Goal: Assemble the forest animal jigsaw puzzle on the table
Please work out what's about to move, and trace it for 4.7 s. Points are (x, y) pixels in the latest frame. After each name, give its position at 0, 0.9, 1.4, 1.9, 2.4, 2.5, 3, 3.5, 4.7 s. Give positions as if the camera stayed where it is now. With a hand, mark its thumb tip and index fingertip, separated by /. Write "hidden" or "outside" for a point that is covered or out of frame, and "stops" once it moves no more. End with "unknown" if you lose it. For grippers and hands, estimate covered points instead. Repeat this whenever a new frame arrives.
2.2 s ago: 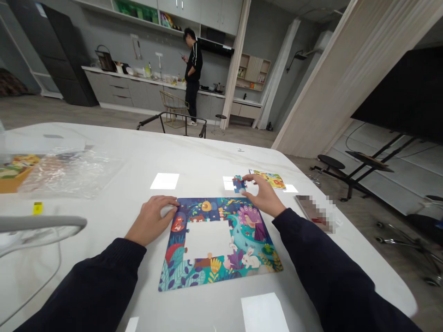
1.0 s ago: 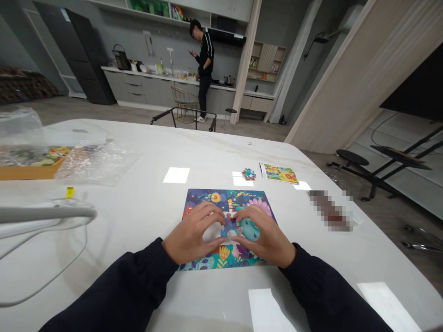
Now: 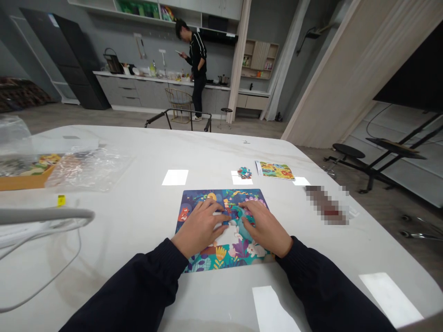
teal jigsaw piece: (244, 172) (244, 172) (244, 172) (244, 171) (239, 177) (235, 205) (231, 234) stops
left hand: (227, 226)/(232, 220) (226, 226)/(232, 221) (191, 206)/(193, 195) (183, 198)/(182, 189) (183, 199)/(183, 190) stops
right hand: (245, 216)/(238, 208) (243, 218)/(237, 210) (248, 208)/(245, 199) (246, 176)/(245, 167) (244, 185)/(243, 175) (241, 206)/(236, 195) (237, 243)/(230, 233) (237, 242)/(230, 233) (230, 243)/(227, 232)

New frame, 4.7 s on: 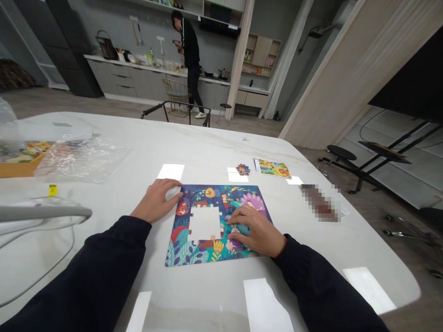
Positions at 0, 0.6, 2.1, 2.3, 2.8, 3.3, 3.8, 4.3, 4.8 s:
blue and orange jigsaw piece: (243, 169) (243, 169) (244, 167) (239, 167) (209, 209) (226, 204) (211, 216) stops
right hand: (228, 237)/(225, 226) (229, 237)/(225, 226) (246, 173)/(247, 164) (237, 175)/(239, 166) (215, 216)/(211, 205) (229, 209)/(228, 198) (216, 222)/(216, 208) stops

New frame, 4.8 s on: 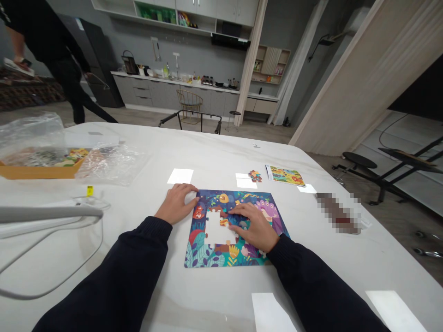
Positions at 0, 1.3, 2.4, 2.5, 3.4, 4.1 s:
orange jigsaw piece: (255, 175) (255, 175) (239, 191) (233, 220) (228, 233) (228, 234)
right hand: (231, 226)/(228, 214) (232, 222)/(231, 207) (244, 197)/(245, 185) (237, 224)/(237, 209) (231, 244)/(230, 228) (232, 244)/(231, 234)

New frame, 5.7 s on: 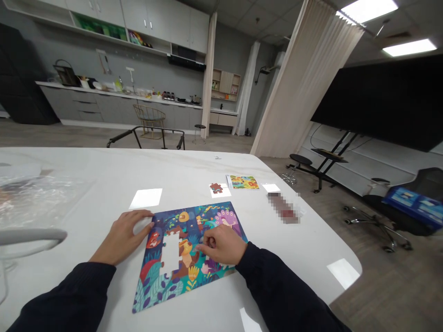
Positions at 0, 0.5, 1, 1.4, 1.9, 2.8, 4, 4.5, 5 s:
brown jigsaw piece: (216, 187) (216, 187) (215, 187) (207, 182) (168, 240) (166, 263) (175, 239) (173, 246) (174, 246)
left hand: (153, 223)/(153, 216) (153, 223)/(153, 216) (153, 222)/(154, 216) (151, 222)/(153, 217) (151, 223)/(154, 217) (151, 224)/(154, 217) (152, 224)/(154, 217) (156, 228)/(156, 224) (177, 261)/(169, 245)
right hand: (198, 249)/(208, 251) (209, 227)/(213, 226) (215, 191)/(220, 184) (209, 190)/(210, 183) (176, 246)/(172, 235) (177, 267)/(172, 254) (182, 246)/(181, 238) (175, 255)/(179, 243) (191, 237)/(184, 234)

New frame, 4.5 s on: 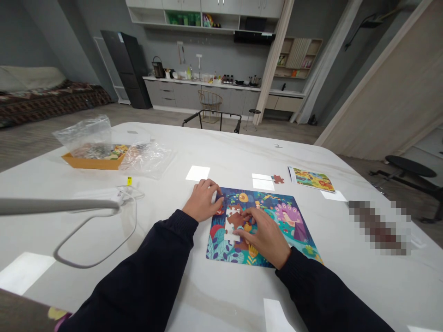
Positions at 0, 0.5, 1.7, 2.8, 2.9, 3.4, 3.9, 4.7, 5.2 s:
left hand: (223, 200)/(222, 196) (239, 234)/(234, 218) (230, 224)/(237, 218) (228, 224)/(230, 211) (228, 225)/(231, 214) (232, 224)/(239, 217) (231, 225)/(238, 217) (232, 226)/(239, 220) (230, 225)/(235, 213)
right hand: (238, 228)/(242, 220) (254, 218)/(247, 213) (252, 217)/(247, 215) (252, 219)/(247, 217) (252, 219)/(246, 218) (250, 220)/(240, 216) stops

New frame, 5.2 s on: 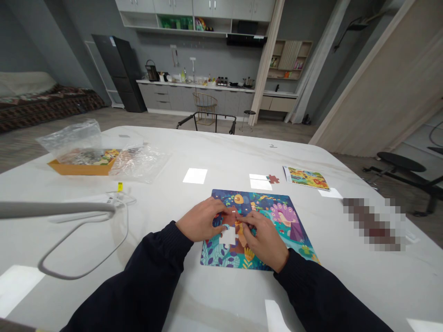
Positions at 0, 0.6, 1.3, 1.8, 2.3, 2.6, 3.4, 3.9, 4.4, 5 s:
left hand: (225, 229)/(230, 216) (228, 229)/(236, 217) (228, 228)/(235, 220) (228, 229)/(235, 221) (225, 229)/(238, 220) stops
right hand: (244, 223)/(234, 223) (244, 224)/(235, 217) (239, 225)/(234, 222) (239, 226)/(236, 215) (239, 227)/(236, 213) (239, 227)/(235, 213) (239, 227)/(235, 214) (239, 227)/(235, 214) (237, 231)/(236, 212) (237, 233)/(236, 212)

